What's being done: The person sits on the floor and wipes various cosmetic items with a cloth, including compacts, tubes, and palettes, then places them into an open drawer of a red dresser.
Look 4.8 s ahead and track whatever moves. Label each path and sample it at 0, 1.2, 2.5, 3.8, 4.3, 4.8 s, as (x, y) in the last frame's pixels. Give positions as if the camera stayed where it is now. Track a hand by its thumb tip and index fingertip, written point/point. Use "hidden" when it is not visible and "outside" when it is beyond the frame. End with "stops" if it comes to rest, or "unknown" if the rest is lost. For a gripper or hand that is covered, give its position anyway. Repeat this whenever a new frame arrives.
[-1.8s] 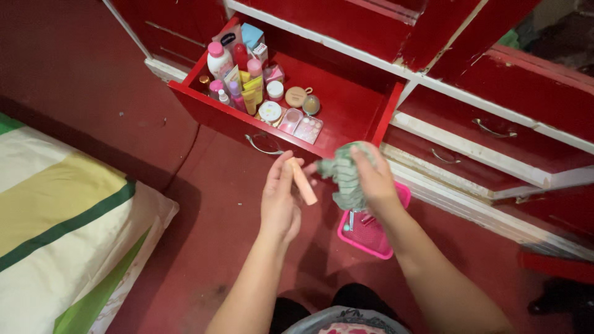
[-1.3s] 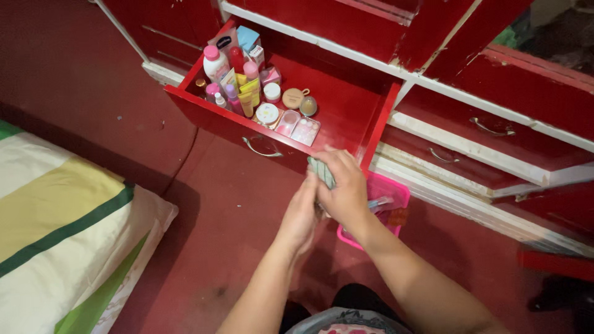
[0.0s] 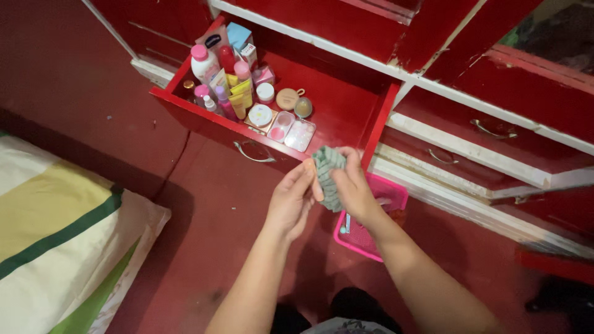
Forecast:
green striped cloth: (329, 174) (309, 205) (351, 246) (347, 270) (373, 257) (356, 253)
peach cosmetic stick: (314, 181) (315, 143) stops
pink lip gloss tube with charm: hidden hidden hidden (376, 235) (389, 221) (343, 207)
left hand: (310, 167)/(321, 158) (299, 192)/(299, 180) (346, 238)/(349, 226) (352, 252)/(353, 245) (390, 237)/(389, 222) (351, 213)/(352, 206)
right hand: (333, 168)/(335, 153) (312, 139)/(314, 144) (392, 205)/(388, 201) (375, 247)/(369, 245) (392, 247)/(380, 243) (346, 259)/(364, 207)

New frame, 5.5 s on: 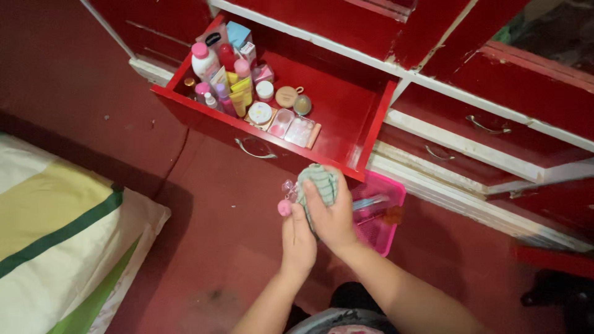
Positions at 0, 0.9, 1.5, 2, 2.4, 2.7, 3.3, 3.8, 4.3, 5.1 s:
green striped cloth: (317, 188) (296, 202) (326, 201) (299, 203) (303, 204) (316, 180) (320, 182) (304, 185) (315, 171) (315, 191)
pink lip gloss tube with charm: (291, 197) (276, 176) (261, 198) (272, 191) (265, 209) (274, 214) (272, 201) (286, 205) (286, 207) (269, 182)
left hand: (296, 203)/(316, 192) (273, 189)/(283, 170) (249, 173)/(270, 171) (278, 188)/(287, 194) (263, 183)/(271, 186) (261, 188)/(271, 187) (286, 188)/(286, 176) (295, 192)/(298, 186) (272, 175)/(283, 178) (229, 159)/(246, 160)
right hand: (308, 183)/(315, 171) (285, 212)/(287, 173) (333, 174)/(317, 177) (289, 189)/(287, 180) (295, 208)/(290, 175) (311, 157)/(310, 154) (323, 150)/(307, 153) (295, 173)/(297, 158) (320, 153)/(311, 142) (310, 189)/(309, 172)

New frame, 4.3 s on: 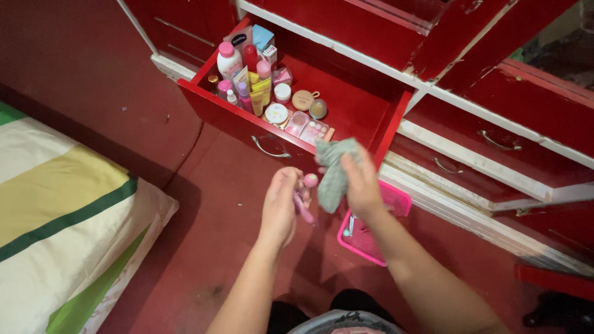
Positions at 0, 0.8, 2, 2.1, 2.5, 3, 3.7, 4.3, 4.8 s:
green striped cloth: (334, 171) (330, 191) (292, 171) (283, 171) (277, 185) (287, 192) (286, 194) (280, 196) (282, 201)
pink lip gloss tube with charm: (302, 204) (287, 178) (325, 155) (327, 153) (375, 117) (357, 103) (347, 128) (343, 144) (338, 140)
left hand: (290, 171)/(301, 175) (250, 152)/(267, 155) (252, 166)/(283, 143) (244, 168)/(278, 143) (241, 178)/(269, 157) (254, 182)/(282, 165) (258, 184)/(284, 170) (253, 186)/(279, 173) (256, 188)/(281, 177)
right hand: (341, 153)/(332, 142) (326, 188)/(326, 172) (328, 181)/(334, 144) (340, 165)/(338, 139) (371, 123)/(363, 117) (354, 115)/(346, 103) (341, 132)/(338, 136) (330, 148)/(337, 151) (328, 141)/(333, 148)

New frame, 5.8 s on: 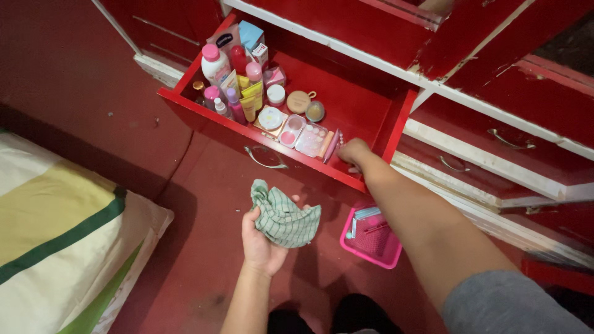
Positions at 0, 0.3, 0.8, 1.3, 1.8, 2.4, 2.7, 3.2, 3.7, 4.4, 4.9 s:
green striped cloth: (285, 217) (287, 218) (286, 216) (287, 216) (289, 217) (317, 215) (360, 228) (367, 254) (351, 267) (370, 273) (368, 267)
red mascara tube: (376, 228) (376, 228) (376, 228) (376, 228) (376, 228) (376, 228) (376, 228) (376, 228) (376, 228) (390, 232) (371, 227)
left hand: (257, 205)/(282, 192) (259, 206)/(285, 193) (258, 204)/(285, 192) (259, 204)/(284, 191) (261, 204)/(288, 191) (288, 199)/(316, 192) (346, 213)/(361, 211) (363, 248)/(359, 232) (342, 249)/(347, 252) (371, 259)/(378, 249) (379, 243)/(380, 227)
right hand: (334, 147)/(341, 152) (330, 142)/(345, 156) (336, 152)/(337, 156) (339, 147)/(342, 151) (335, 148)/(335, 152) (360, 155)/(360, 155) (389, 194)/(387, 192) (405, 234)/(401, 224) (375, 239)/(373, 246) (384, 243)/(382, 236) (375, 249)/(380, 235)

